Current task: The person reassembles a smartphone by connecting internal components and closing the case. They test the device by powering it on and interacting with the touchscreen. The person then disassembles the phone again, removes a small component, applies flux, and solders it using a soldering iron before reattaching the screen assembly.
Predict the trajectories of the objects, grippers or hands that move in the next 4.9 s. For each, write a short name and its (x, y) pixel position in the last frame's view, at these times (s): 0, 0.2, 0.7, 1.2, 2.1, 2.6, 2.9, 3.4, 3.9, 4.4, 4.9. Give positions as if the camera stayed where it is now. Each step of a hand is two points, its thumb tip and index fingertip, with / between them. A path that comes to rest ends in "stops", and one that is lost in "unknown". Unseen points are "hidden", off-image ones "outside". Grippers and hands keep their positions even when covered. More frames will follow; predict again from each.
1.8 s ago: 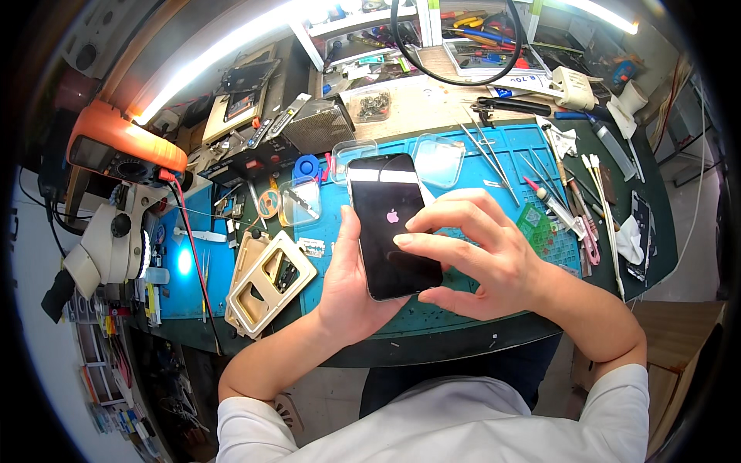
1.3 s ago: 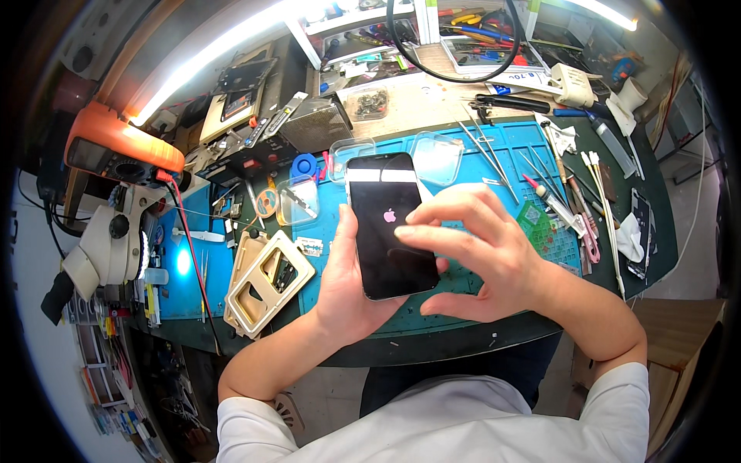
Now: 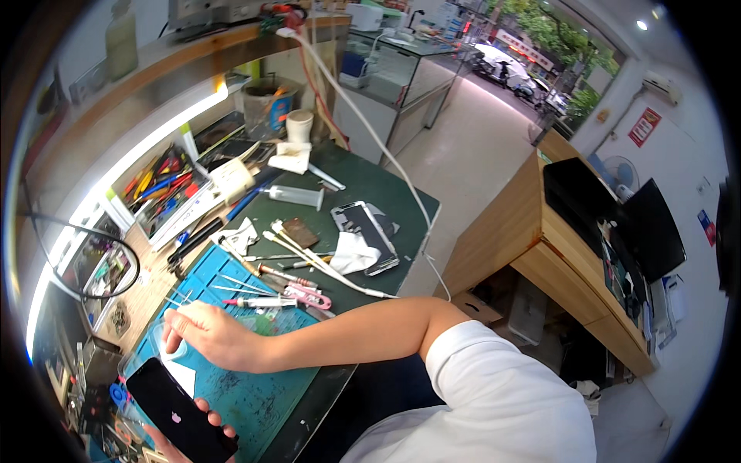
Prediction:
black smartphone: (179, 417) (182, 414) (186, 417) (192, 411) (193, 411) (189, 412) (179, 415) (167, 413) (169, 413) (172, 412) (171, 404)
metal tweezers: (177, 303) (177, 303) (177, 303) (177, 303) (177, 303) (177, 303) (177, 303) (177, 303) (194, 289) (167, 313) (167, 313)
left hand: (145, 423)/(173, 388) (148, 424)/(175, 388) (148, 421)/(190, 390) (154, 418)/(196, 386) (155, 418)/(195, 385) (152, 417)/(191, 386) (143, 419)/(177, 385) (134, 420)/(164, 385) (136, 422)/(171, 388) (137, 420)/(174, 383) (143, 421)/(169, 380)
right hand: (168, 317)/(174, 339) (168, 312)/(170, 343) (175, 328)/(163, 323) (181, 325)/(170, 325) (185, 360)/(169, 349) (182, 355)/(167, 344) (179, 312)/(167, 305) (198, 311)/(186, 287) (209, 298)/(199, 278) (197, 396)/(162, 372) (221, 441)/(178, 412)

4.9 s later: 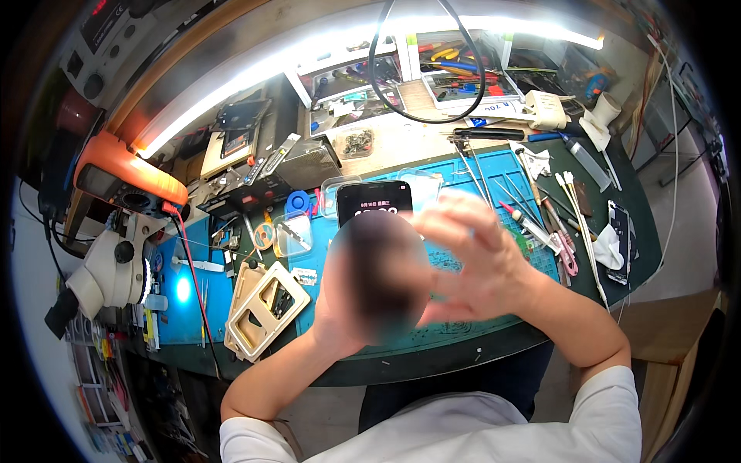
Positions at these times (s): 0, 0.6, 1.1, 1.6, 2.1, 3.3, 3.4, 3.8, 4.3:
left hand: (325, 243)/(393, 227) (314, 239)/(385, 228) (313, 237)/(403, 237) (312, 236)/(390, 229) (319, 238)/(401, 236) (312, 234)/(395, 230) (311, 234)/(394, 231) (316, 233)/(398, 232) (333, 242)/(408, 236)
right hand: (414, 317)/(403, 264) (418, 363)/(389, 317) (422, 309)/(409, 242) (416, 361)/(383, 317) (416, 337)/(396, 270) (415, 335)/(399, 282) (414, 354)/(388, 308) (414, 323)/(393, 256) (422, 322)/(398, 249)

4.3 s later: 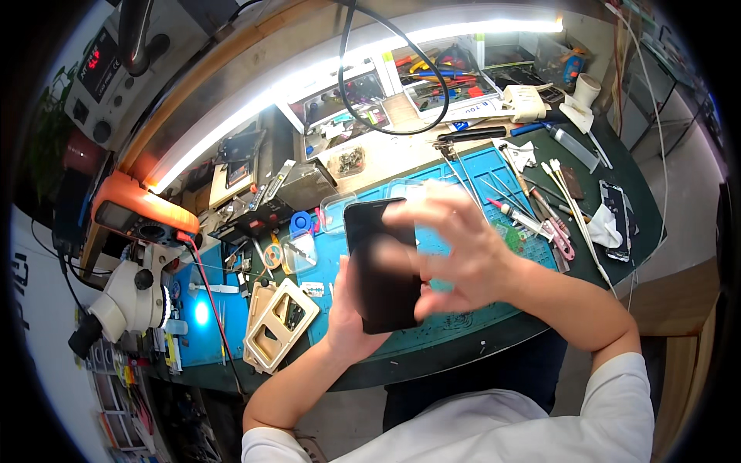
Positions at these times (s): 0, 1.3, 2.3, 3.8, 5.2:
black smartphone: (383, 265) (364, 253) (384, 264) (369, 251) (383, 354)
left hand: (332, 254)/(401, 242) (310, 244)/(379, 230) (328, 254)/(397, 240) (345, 269)/(380, 219) (339, 378)/(388, 299)
right hand: (417, 318)/(389, 253) (413, 338)/(384, 310) (406, 297)/(393, 241) (417, 249)/(411, 189) (448, 429)/(429, 395)

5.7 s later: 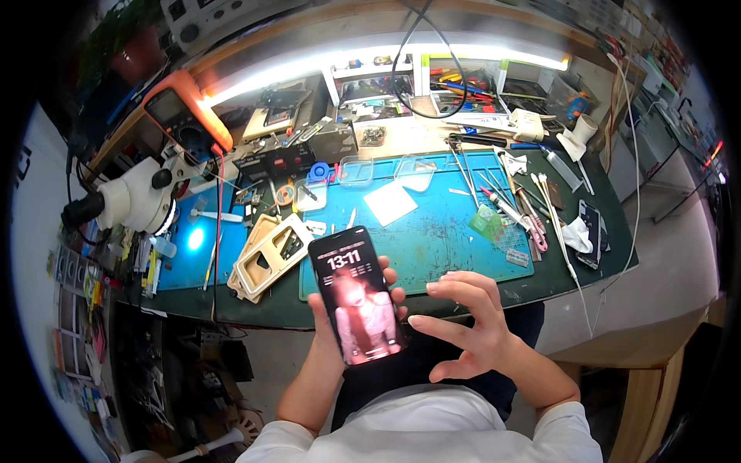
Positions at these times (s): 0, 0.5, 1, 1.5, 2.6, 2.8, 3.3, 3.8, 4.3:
black smartphone: (355, 294) (359, 292) (359, 294) (362, 287) (374, 298) (374, 287) (393, 270) (411, 265) (421, 265)
left hand: (300, 298)/(379, 256) (298, 296)/(378, 252) (303, 302)/(378, 251) (303, 289)/(385, 250) (328, 303)/(394, 258) (341, 302)/(386, 247) (395, 299)/(379, 232) (382, 301)/(380, 257) (397, 300)/(401, 240)
right hand: (421, 377)/(412, 320) (442, 350)/(438, 290) (434, 361)/(430, 299) (412, 396)/(391, 351) (397, 346)/(385, 284) (413, 304)/(426, 241) (415, 310)/(409, 232) (436, 287)/(414, 219) (468, 267)/(469, 230)

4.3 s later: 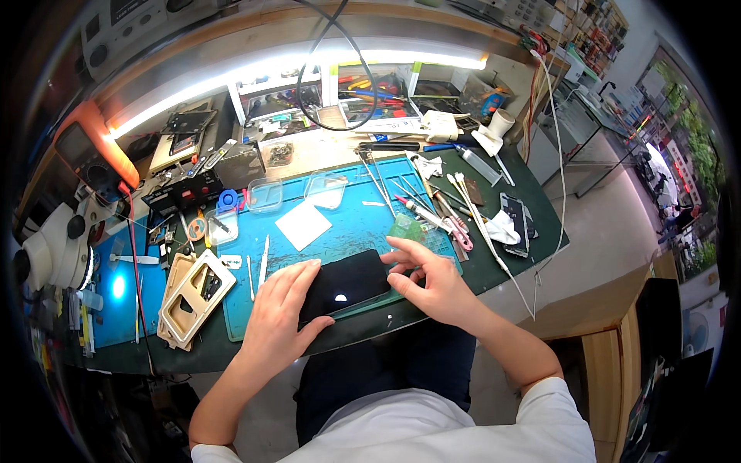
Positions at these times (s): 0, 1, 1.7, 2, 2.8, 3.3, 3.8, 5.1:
black smartphone: (344, 286) (339, 283) (336, 285) (335, 283) (334, 281) (339, 283) (331, 284) (354, 264)
thin metal pry tool with yellow grip: (137, 316) (137, 316) (137, 316) (137, 316) (137, 316) (137, 316) (137, 316) (270, 312)
left hand: (326, 324)/(318, 264) (312, 308)/(312, 263) (296, 281)/(303, 245) (293, 271)/(302, 249) (290, 271)/(294, 239) (292, 272)/(297, 240) (304, 269)/(310, 235) (289, 267)/(294, 237)
right hand: (393, 280)/(388, 242) (365, 293)/(360, 257) (364, 252)/(362, 231) (435, 197)/(437, 182) (421, 196)/(428, 192) (486, 196)/(492, 196) (474, 193)/(476, 186) (242, 318)/(213, 274)

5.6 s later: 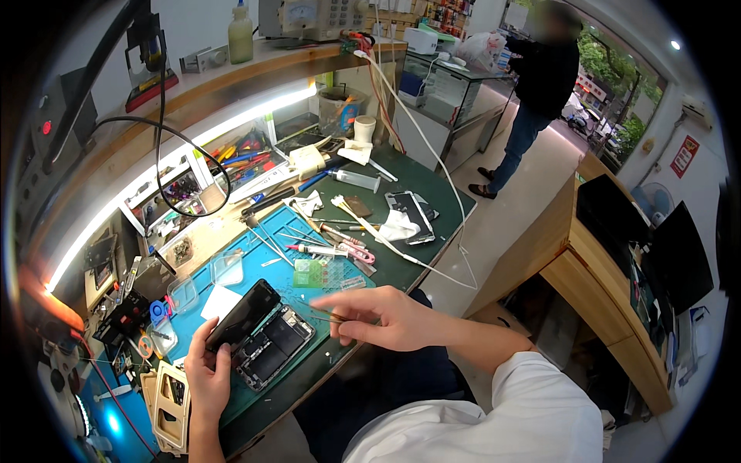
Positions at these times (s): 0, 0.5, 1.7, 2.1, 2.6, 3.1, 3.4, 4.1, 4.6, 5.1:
black smartphone: (269, 341) (267, 350) stops
thin metal pry tool with yellow grip: (331, 315) (292, 340) (279, 341) (280, 341) (280, 339) (282, 339) (282, 339) (276, 339) (274, 345) (277, 333)
right hand: (342, 331)/(316, 314) (298, 341)/(296, 333) (282, 342)/(283, 335) (283, 341)/(282, 336) (283, 339)/(283, 332) (286, 338)/(288, 332) (285, 340)/(288, 335) (277, 344)/(279, 336) (280, 344)/(277, 337) (277, 344)/(276, 327)

